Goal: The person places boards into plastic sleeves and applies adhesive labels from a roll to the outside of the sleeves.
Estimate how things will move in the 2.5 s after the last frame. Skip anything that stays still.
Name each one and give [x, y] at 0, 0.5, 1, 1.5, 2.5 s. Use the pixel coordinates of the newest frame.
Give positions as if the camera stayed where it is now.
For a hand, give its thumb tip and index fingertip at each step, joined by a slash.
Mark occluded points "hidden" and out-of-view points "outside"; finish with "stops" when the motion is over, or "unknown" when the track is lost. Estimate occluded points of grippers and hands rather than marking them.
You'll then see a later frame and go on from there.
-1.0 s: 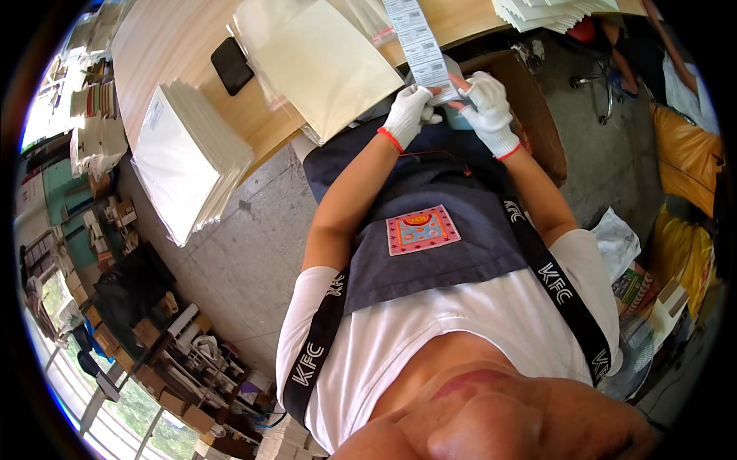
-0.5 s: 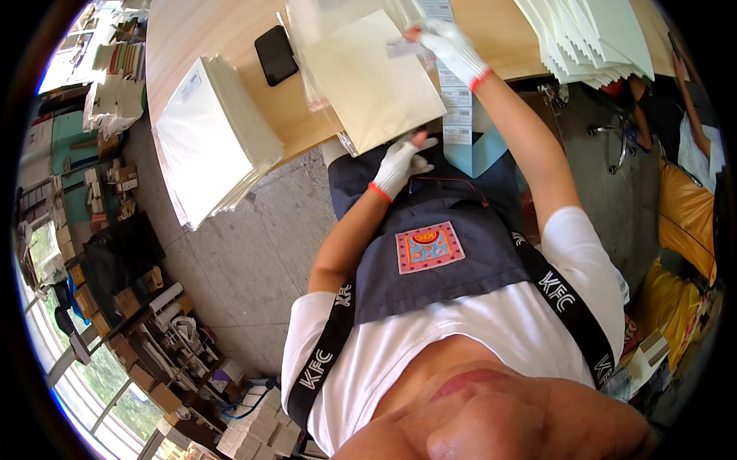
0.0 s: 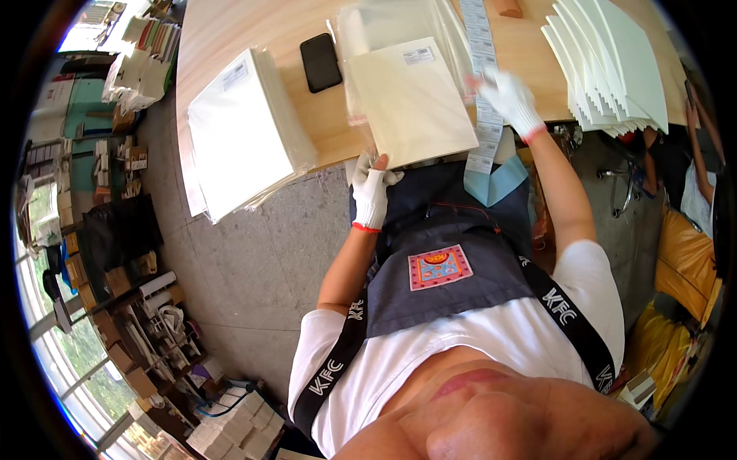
cream board in clear plastic sleeve: [412, 101] [220, 139] [241, 133] [232, 132] [232, 132]
small white printed label: [418, 55] [325, 53] [230, 69] stops
plain white board: [631, 60] [631, 60] [631, 60] [641, 96] [480, 149]
left hand: [384, 154]/[386, 148] [202, 202]/[191, 186] [236, 184]/[216, 172] [332, 167]/[322, 142] [371, 97]/[377, 85]
right hand: [468, 83]/[483, 85] [291, 126]/[304, 136] [500, 96]/[483, 96] [664, 117]/[655, 117] [522, 162]/[515, 152]

